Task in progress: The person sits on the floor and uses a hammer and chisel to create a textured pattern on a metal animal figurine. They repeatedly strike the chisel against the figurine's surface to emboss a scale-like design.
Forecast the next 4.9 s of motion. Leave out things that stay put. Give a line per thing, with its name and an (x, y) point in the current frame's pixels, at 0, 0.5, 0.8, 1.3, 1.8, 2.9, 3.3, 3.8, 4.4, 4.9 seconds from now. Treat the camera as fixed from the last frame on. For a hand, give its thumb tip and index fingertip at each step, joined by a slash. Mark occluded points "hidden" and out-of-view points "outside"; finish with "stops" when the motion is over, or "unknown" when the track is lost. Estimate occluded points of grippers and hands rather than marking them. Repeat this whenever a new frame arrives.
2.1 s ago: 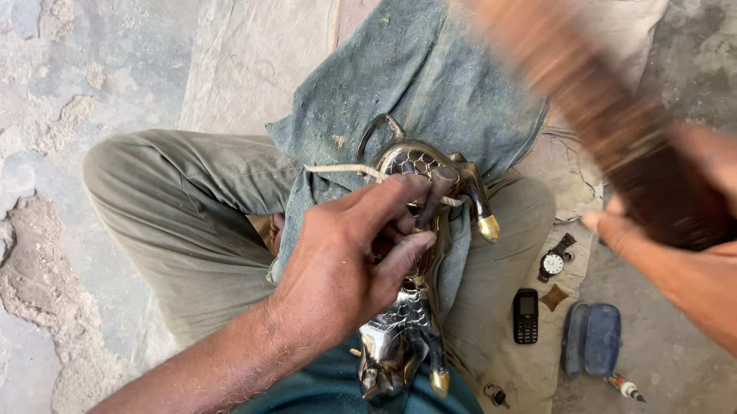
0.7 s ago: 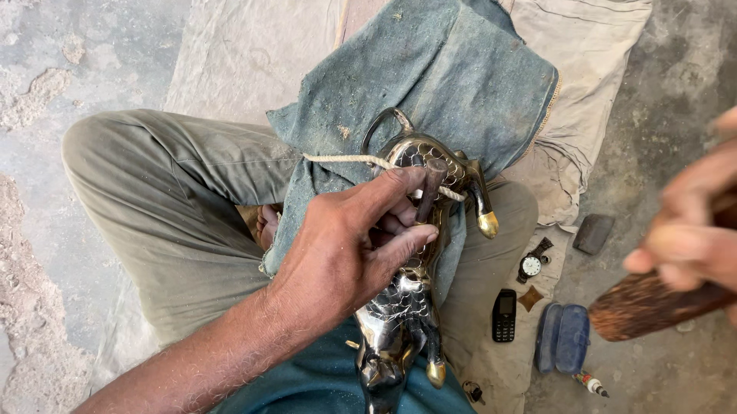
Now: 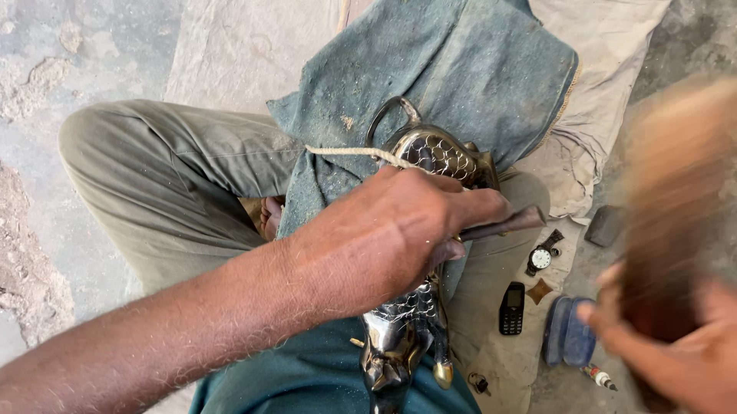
wooden mallet stick: (674, 236) (593, 338) (598, 344) (715, 282) (648, 153) (695, 278) (688, 157) (727, 196) (699, 221) (671, 295)
metal chisel: (501, 224) (518, 273) (523, 263) (490, 196) (462, 191) (503, 219) (473, 202) (446, 199) (505, 215) (511, 217)
left hand: (470, 252)/(508, 207) (476, 244)/(541, 253) (469, 223)/(529, 249) (466, 241)/(503, 176) (443, 241)/(462, 176) (462, 244)/(510, 192) (446, 242)/(465, 196) (447, 238)/(440, 196) (466, 255)/(499, 197) (476, 252)/(527, 198)
right hand: (580, 303)/(594, 280) (547, 359)/(573, 353) (528, 361)/(545, 355) (619, 321)/(664, 286) (643, 267)/(667, 251) (617, 286)/(652, 239) (631, 263)/(657, 238) (629, 224)/(668, 222) (597, 286)/(625, 284) (589, 327)/(607, 307)

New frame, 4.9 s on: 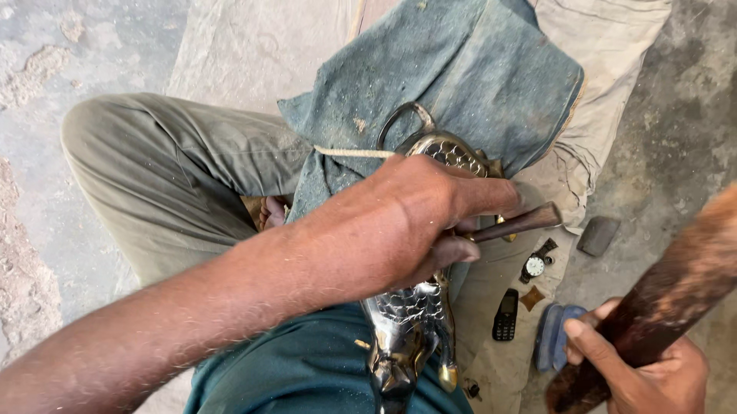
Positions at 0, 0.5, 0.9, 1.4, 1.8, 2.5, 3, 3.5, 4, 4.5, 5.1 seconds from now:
wooden mallet stick: (659, 305) (694, 313) (712, 286) (669, 298) (733, 395) (542, 298) (513, 263) (527, 263) (678, 334) (731, 279) (537, 99)
metal chisel: (515, 224) (520, 248) (522, 249) (515, 250) (530, 270) (360, 216) (364, 257) (401, 198) (508, 185) (445, 170) (421, 175)
metal bull figurine: (417, 293) (417, 293) (417, 293) (417, 293) (417, 293) (417, 293) (432, 253) (445, 254) (421, 272) stops
left hand: (480, 257)/(531, 206) (464, 232)/(532, 226) (457, 240)/(534, 221) (472, 271)/(545, 220) (485, 273)/(561, 249) (361, 254)/(370, 204) (363, 292)/(368, 253) (399, 244)/(409, 203) (475, 232)/(510, 172) (452, 213)/(436, 173) (439, 205)/(421, 162)
right hand: (580, 335)/(597, 316) (569, 320)/(605, 306) (596, 328)/(616, 300) (637, 349)/(654, 314) (639, 374)/(647, 363) (496, 316)/(518, 287) (475, 299)/(487, 271) (493, 300)/(504, 277) (568, 345)/(588, 311) (625, 301)/(684, 213) (730, 117)/(682, 99)

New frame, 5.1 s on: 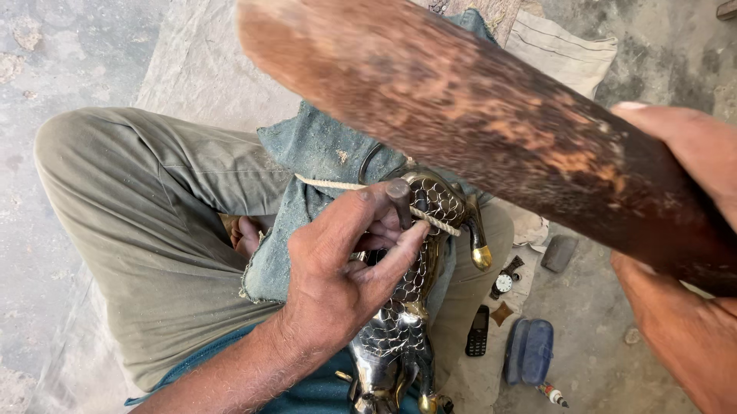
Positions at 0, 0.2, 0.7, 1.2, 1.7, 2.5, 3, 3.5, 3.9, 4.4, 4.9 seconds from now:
wooden mallet stick: (507, 132) (495, 174) (584, 105) (555, 119) (546, 187) (655, 217) (647, 239) (568, 300) (485, 334) (581, 317) (663, 363)
metal chisel: (402, 204) (405, 209) (423, 191) (437, 189) (459, 206) (474, 216) (487, 235) (488, 256) (274, 141) (430, 212) (482, 260)
left hand: (419, 233)/(402, 192) (420, 233)/(399, 203) (430, 235)/(417, 183) (433, 242)/(428, 190) (440, 246)/(451, 193) (439, 257)/(468, 206) (447, 269)/(480, 219) (471, 269)/(506, 225) (293, 187)/(284, 144) (408, 254)/(427, 203) (441, 293)/(489, 250)
right hand: (669, 158)/(630, 140) (585, 204)/(581, 148) (576, 181)/(548, 126) (572, 207)/(552, 154) (573, 241)/(573, 193) (585, 313)/(603, 290) (583, 331)/(602, 310) (562, 355)/(581, 333) (461, 337)/(474, 319) (536, 351)/(554, 315) (552, 385)/(586, 361)

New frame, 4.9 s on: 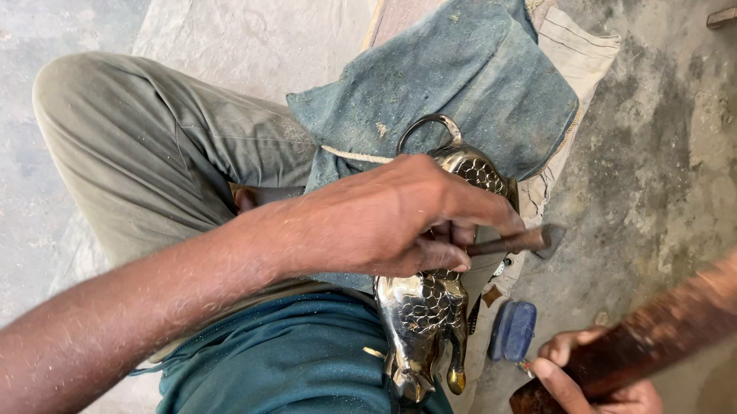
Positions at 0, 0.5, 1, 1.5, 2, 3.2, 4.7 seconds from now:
wooden mallet stick: (645, 343) (623, 362) outside (671, 276) (724, 360) (645, 210) outside
metal chisel: (507, 244) (526, 288) (529, 301) (510, 220) (522, 265) (480, 203) (503, 277)
left hand: (464, 274)/(513, 234) (471, 297)/(558, 285) (480, 297)/(558, 298) (480, 257)/(518, 207) (475, 283)/(541, 258) (461, 250)/(481, 186) (460, 284)/(519, 260)
right hand: (542, 362)/(575, 340) (549, 386)/(582, 376) (601, 400)/(623, 408) (672, 345)/(697, 345) (635, 387)/(678, 364) (647, 285)/(653, 231) (670, 352)/(694, 330)

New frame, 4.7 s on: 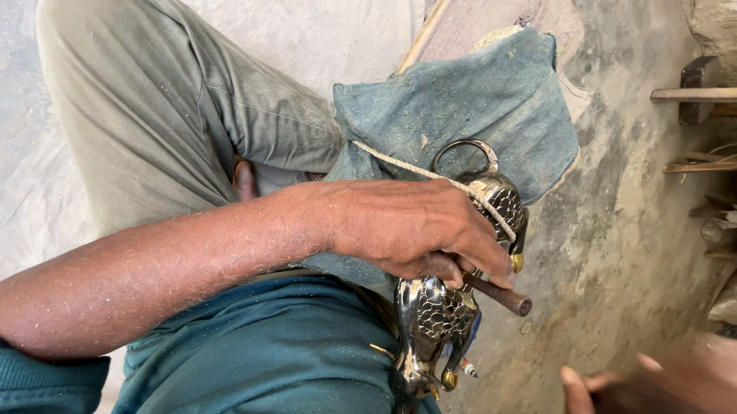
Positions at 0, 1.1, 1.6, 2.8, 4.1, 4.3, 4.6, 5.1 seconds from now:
wooden mallet stick: (674, 389) (567, 374) (647, 373) (649, 140) (560, 92) (524, 152) (511, 83) (517, 94)
metal chisel: (499, 293) (509, 306) (507, 286) (459, 205) (429, 189) (432, 198) (410, 198) (407, 196)
left hand: (457, 294)/(515, 281) (461, 295)/(522, 302) (460, 286)/(519, 280) (445, 247)/(457, 195) (437, 231)/(430, 182) (437, 235)/(428, 191) (432, 233)/(411, 217) (435, 228)/(405, 223)
right hand: (582, 362)/(602, 346) (566, 363)/(574, 373) (570, 360)/(586, 375) (591, 259)/(588, 210) (600, 164)/(587, 109) (575, 159)/(554, 110) (558, 138)/(548, 99) (579, 116)/(571, 118)

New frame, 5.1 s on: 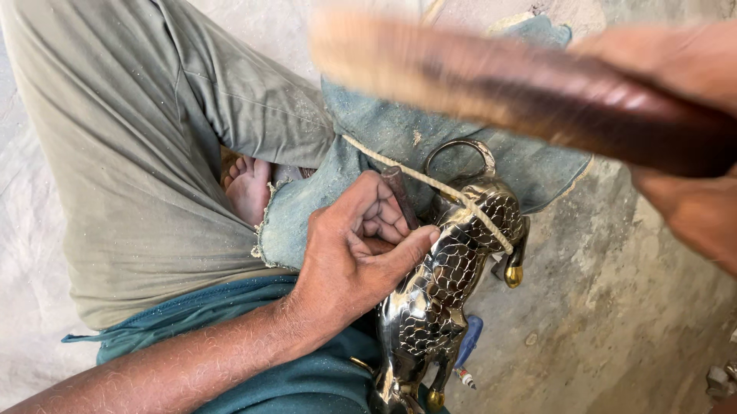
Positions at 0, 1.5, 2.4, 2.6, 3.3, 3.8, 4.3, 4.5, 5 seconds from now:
wooden mallet stick: (530, 92) (593, 255) (644, 339) (588, 347) (661, 398) (636, 140) (691, 91) (624, 150) (580, 162)
metal chisel: (402, 198) (438, 206) (513, 276) (507, 282) (503, 238) (449, 203) (437, 186) (447, 190) (432, 200)
left hand: (430, 233)/(398, 227) (425, 245)/(443, 208) (463, 282)/(537, 263) (459, 288)/(530, 272) (464, 269)/(518, 224) (444, 247)/(454, 194) (445, 235)/(444, 191) (446, 236)/(445, 181) (441, 242)/(426, 197)
right hand: (596, 119)/(588, 120) (529, 307)/(563, 268) (572, 370)/(600, 353) (570, 374)/(596, 353) (636, 352)/(652, 322) (629, 262)/(633, 224) (670, 243)/(674, 205) (670, 230)/(669, 189) (626, 162)/(617, 112)

